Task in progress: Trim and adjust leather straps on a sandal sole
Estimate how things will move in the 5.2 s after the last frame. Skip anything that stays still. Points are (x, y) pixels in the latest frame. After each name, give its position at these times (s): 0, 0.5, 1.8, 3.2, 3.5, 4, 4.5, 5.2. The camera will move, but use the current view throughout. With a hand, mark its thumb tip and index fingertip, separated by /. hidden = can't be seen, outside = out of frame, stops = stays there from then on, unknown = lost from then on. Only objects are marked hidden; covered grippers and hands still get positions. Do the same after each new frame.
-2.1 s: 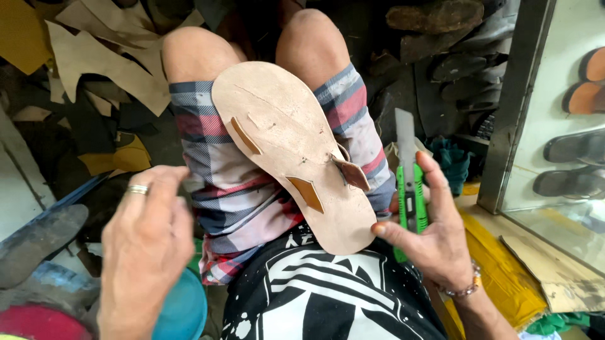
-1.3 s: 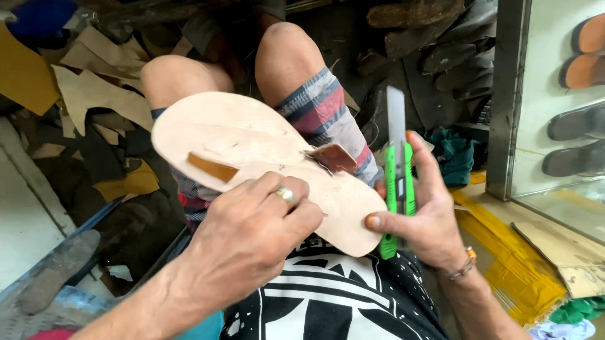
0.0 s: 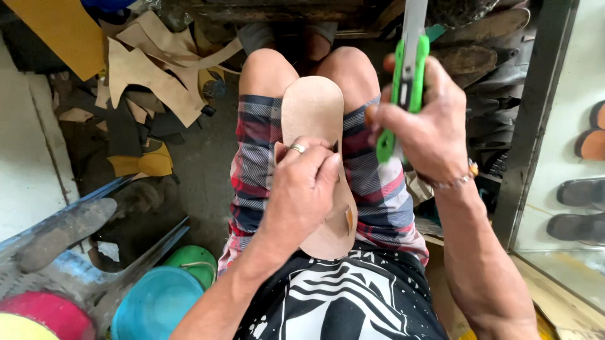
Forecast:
green utility knife: (407, 76) (389, 131) (380, 129) (377, 128) (372, 130) (371, 130) stops
left hand: (336, 154)/(336, 161) (339, 162)/(333, 172) (332, 169)/(332, 176) (330, 164)/(327, 174) (331, 163)/(332, 171) (327, 172)/(324, 174) (332, 172)/(323, 183) (329, 173)/(330, 179)
right hand: (369, 108)/(387, 71) (346, 173)/(368, 137) (345, 176)/(359, 139) (342, 175)/(357, 138) (344, 169)/(353, 141) (342, 169)/(353, 139) stops

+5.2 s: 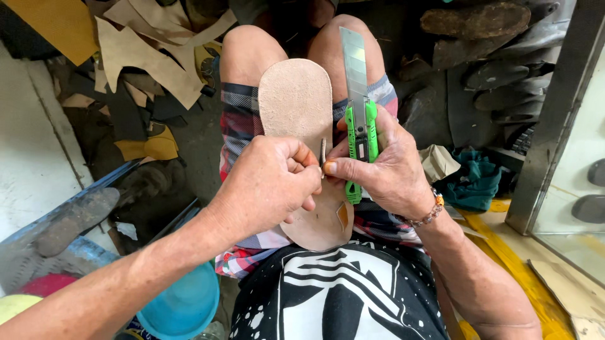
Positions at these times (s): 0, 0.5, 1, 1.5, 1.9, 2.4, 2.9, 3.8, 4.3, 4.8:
green utility knife: (359, 118) (358, 118) (358, 117) (352, 118) (361, 121) (349, 121) (375, 117) (351, 121) (367, 122) (356, 109)
left hand: (316, 173)/(317, 178) (311, 174)/(315, 180) (316, 170)/(311, 180) (316, 174)/(310, 178) (309, 174)/(309, 177) (307, 166)/(302, 168) (293, 156)/(286, 167) (315, 165)/(308, 166) (320, 166)/(311, 176) (318, 166)/(311, 173)
right hand: (326, 167)/(343, 129) (325, 168)/(341, 131) (327, 170)/(338, 126) (336, 167)/(345, 130) (328, 170)/(347, 134) (324, 166)/(344, 134) (347, 165)/(359, 127) (336, 163)/(344, 136) (339, 169)/(352, 142) (329, 162)/(344, 129)

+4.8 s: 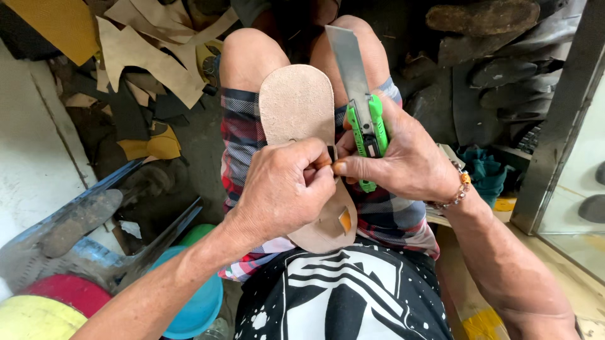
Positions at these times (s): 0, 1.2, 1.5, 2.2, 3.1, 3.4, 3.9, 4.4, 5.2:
green utility knife: (363, 113) (379, 128) (366, 122) (373, 113) (380, 117) (377, 119) (380, 116) (387, 143) (373, 207)
left hand: (323, 171)/(316, 178) (319, 176)/(310, 184) (328, 164)/(312, 179) (323, 162)/(301, 170) (339, 171)/(313, 193) (325, 177)/(318, 196) (330, 176)/(311, 187) (325, 176)/(314, 199) (343, 168)/(344, 192)
right hand: (335, 168)/(351, 133) (334, 174)/(359, 146) (332, 172)/(352, 139) (334, 166)/(355, 131) (337, 164)/(360, 132) (339, 176)/(357, 137) (345, 172)/(359, 137) (351, 191)/(371, 148) (378, 250)/(376, 200)

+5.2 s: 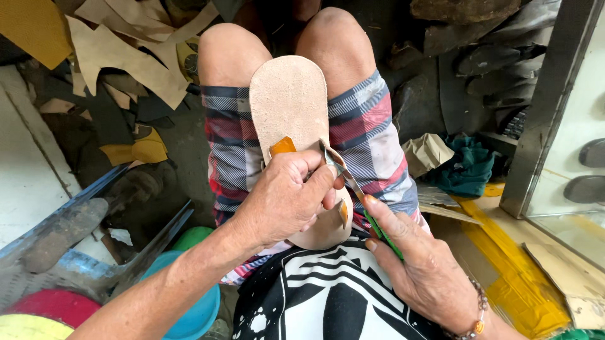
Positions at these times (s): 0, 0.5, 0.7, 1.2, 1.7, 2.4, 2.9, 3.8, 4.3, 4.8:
green utility knife: (366, 205) (348, 190) (345, 186) (413, 166) (377, 113) (364, 123) (361, 113) (372, 100) (366, 102) (355, 100)
left hand: (333, 169)/(336, 193) (329, 170)/(333, 190) (329, 169)/(327, 189) (328, 173)/(329, 195) (337, 169)/(338, 191) (320, 180)/(323, 201) (321, 161)/(299, 183) (319, 161)/(306, 179) (320, 167)/(311, 179) (317, 156)/(297, 181)
right hand: (373, 248)/(369, 199) (356, 230)/(352, 189) (357, 228)/(352, 185) (375, 203)/(423, 135) (350, 159)/(375, 81) (338, 169)/(351, 117) (328, 193)/(340, 94) (333, 155)/(352, 103) (329, 158)/(346, 101) (323, 162)/(332, 86)

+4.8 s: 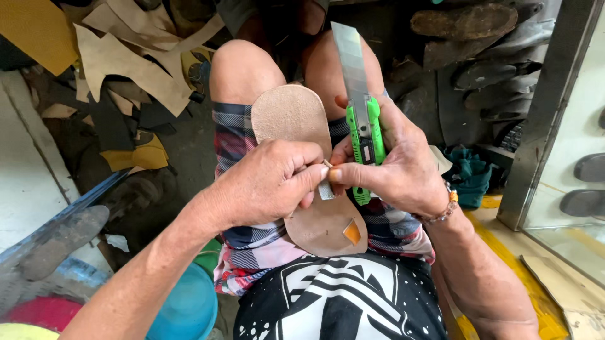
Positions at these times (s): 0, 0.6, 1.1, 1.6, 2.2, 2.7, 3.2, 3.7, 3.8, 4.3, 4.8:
green utility knife: (362, 116) (370, 116) (368, 220) (363, 215) (397, 171) (371, 122) (375, 208) (364, 214) (363, 212) (378, 205) (369, 130)
left hand: (323, 169)/(303, 193) (325, 168)/(300, 189) (323, 171)/(313, 186) (325, 171)/(312, 191) (325, 173)/(321, 188) (325, 172)/(310, 194) (322, 170)/(330, 191) (326, 173)/(314, 196) (326, 172)/(313, 196) (324, 178)/(317, 196) (323, 174)/(309, 197)
right hand: (329, 175)/(339, 102) (336, 164)/(357, 116) (371, 251)/(369, 200) (360, 239)/(364, 191) (361, 203)/(390, 144) (346, 160)/(357, 106) (370, 237)/(373, 179) (366, 241)/(359, 192) (366, 239)/(358, 190) (369, 233)/(370, 164) (341, 166)/(362, 104)

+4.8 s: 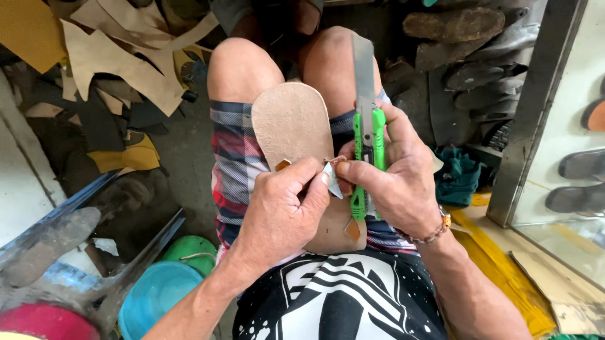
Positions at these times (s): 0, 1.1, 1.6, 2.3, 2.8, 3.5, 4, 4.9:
green utility knife: (368, 130) (379, 148) (367, 224) (368, 224) (351, 200) (378, 151) (378, 144) (385, 209)
left hand: (323, 174)/(309, 196) (332, 185)/(323, 206) (331, 186)/(343, 200) (331, 184)/(328, 215) (331, 185)/(326, 208) (327, 190)/(313, 205) (308, 197)/(291, 207) (319, 179)/(334, 199)
right hand: (340, 166)/(361, 105) (347, 184)/(366, 130) (371, 258)/(364, 206) (371, 256)/(366, 207) (356, 231)/(353, 192) (349, 186)/(377, 119) (350, 178)/(368, 129) (375, 240)/(388, 180)

